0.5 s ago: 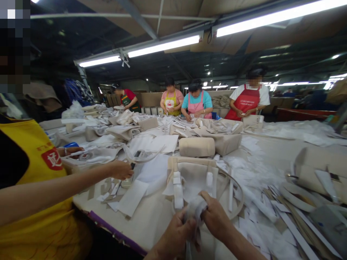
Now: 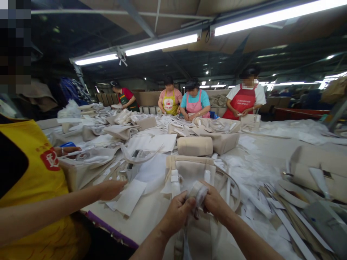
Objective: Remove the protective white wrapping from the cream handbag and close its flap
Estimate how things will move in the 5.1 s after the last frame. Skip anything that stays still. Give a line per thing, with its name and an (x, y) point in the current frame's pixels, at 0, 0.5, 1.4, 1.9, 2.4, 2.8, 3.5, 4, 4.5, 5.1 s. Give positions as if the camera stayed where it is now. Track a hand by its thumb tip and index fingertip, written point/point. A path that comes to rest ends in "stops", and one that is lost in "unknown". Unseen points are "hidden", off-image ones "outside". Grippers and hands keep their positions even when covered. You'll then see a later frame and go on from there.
white strap wrapping: (197, 194) (198, 194) (199, 187) (196, 194) (195, 191) (194, 191) (198, 190) (199, 195) (200, 193) (200, 200)
left hand: (196, 198)/(199, 204) (197, 197)/(203, 202) (199, 189)/(198, 195) (196, 187)/(195, 195) (196, 189)/(197, 196) (197, 190)/(198, 195) (196, 184)/(196, 190) (202, 192)/(202, 194) (203, 195)/(204, 195) (203, 195)/(203, 196)
right hand: (200, 192)/(194, 190) (202, 194)/(193, 188) (198, 185)/(197, 187) (204, 192)/(199, 189) (201, 188)/(198, 186) (198, 188)/(197, 186) (204, 183)/(207, 186) (194, 200)/(193, 201) (194, 202)/(190, 204) (216, 216)/(211, 212)

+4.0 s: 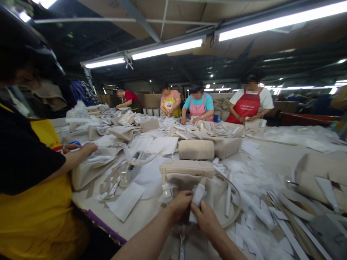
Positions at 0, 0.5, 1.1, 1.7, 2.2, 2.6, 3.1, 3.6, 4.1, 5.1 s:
white strap wrapping: (197, 201) (198, 199) (198, 205) (196, 207) (197, 206) (197, 206) (197, 206) (195, 208) (194, 214) (194, 212)
brown and white cardboard strip: hidden hidden hidden hidden hidden (283, 234) (302, 224) (217, 220) (212, 214) (207, 208)
left hand: (200, 197)/(201, 199) (201, 201)/(202, 201) (201, 201)/(202, 202) (204, 201)/(200, 201) (205, 203)/(201, 203) (203, 202)/(200, 203) (201, 202)/(200, 203) (198, 202)/(198, 205) (198, 210)/(195, 205) (198, 211)/(196, 206)
right hand: (192, 205)/(191, 207) (192, 208)/(188, 210) (213, 223)/(208, 220) outside (303, 259)/outside (308, 256)/outside (311, 246)/(306, 253) (229, 233)/(230, 243) (212, 215)/(219, 226) (202, 206)/(204, 214)

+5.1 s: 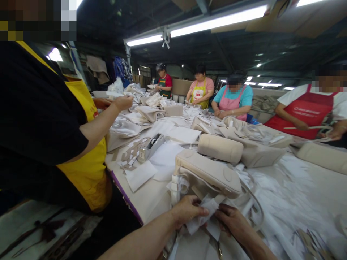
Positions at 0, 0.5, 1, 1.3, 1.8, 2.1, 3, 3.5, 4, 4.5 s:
brown and white cardboard strip: (220, 214) (227, 234) (216, 205) (204, 203) (201, 195) (202, 196) (209, 210) (210, 211) (213, 208) (217, 207)
left hand: (209, 213)/(208, 206) (206, 214)/(207, 207) (203, 214)/(204, 211) (205, 213)/(202, 213) (206, 214)/(207, 210) (206, 215)/(208, 211) (216, 211)/(212, 213) (210, 215)/(212, 214) (214, 212)/(212, 214) (220, 211)/(219, 216)
right hand: (214, 209)/(214, 218) (233, 234)/(221, 222) (223, 236)/(211, 225) (208, 209)/(204, 213) (210, 210)/(208, 201) (209, 207)/(203, 202) (217, 214)/(206, 208) (220, 217)/(207, 205) (229, 219)/(219, 205) (224, 213)/(222, 222)

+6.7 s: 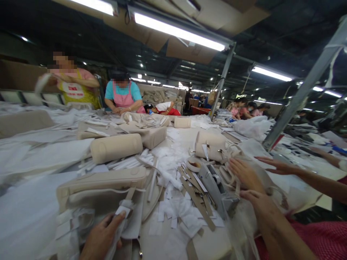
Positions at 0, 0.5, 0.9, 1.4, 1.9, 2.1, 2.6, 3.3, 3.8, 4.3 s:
cream handbag: (103, 213) (103, 216) (108, 228) (106, 230) (106, 230) (105, 232) (108, 231) (109, 231) (103, 231) (103, 221)
white strap wrapping: (118, 224) (118, 225) (120, 228) (117, 231) (117, 231) (117, 233) (119, 228) (118, 226) (110, 232) hidden
left hand: (127, 210)/(125, 218) (127, 210)/(126, 217) (124, 214)/(127, 217) (124, 214)/(127, 217) (123, 217)/(127, 217) (123, 217)/(127, 217) (123, 209)/(126, 219) (122, 209)/(126, 218) (120, 206)/(122, 215) unknown

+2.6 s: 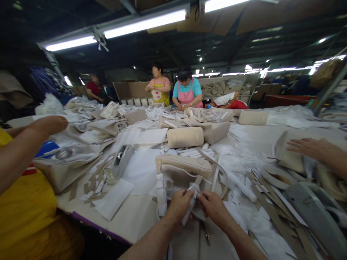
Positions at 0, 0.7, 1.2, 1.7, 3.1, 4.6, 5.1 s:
cream handbag: (182, 199) (183, 199) (179, 196) (179, 190) (177, 193) (180, 186) (174, 198)
gray tape dispenser: (313, 214) (313, 214) (313, 214) (313, 214) (282, 210) (265, 191) (265, 191)
right hand: (198, 195)/(200, 204) (197, 196)/(197, 185) (196, 191)/(190, 181) (201, 187)/(193, 178) (278, 212)/(291, 196) (205, 167)/(208, 151) unknown

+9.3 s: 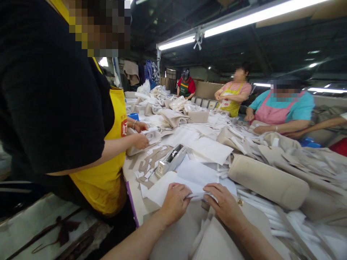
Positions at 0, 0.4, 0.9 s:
left hand: (191, 196)/(192, 197) (199, 203)/(200, 189) (199, 202)/(202, 197)
right hand: (207, 195)/(203, 191) (207, 197)/(210, 202) (206, 200)/(213, 202)

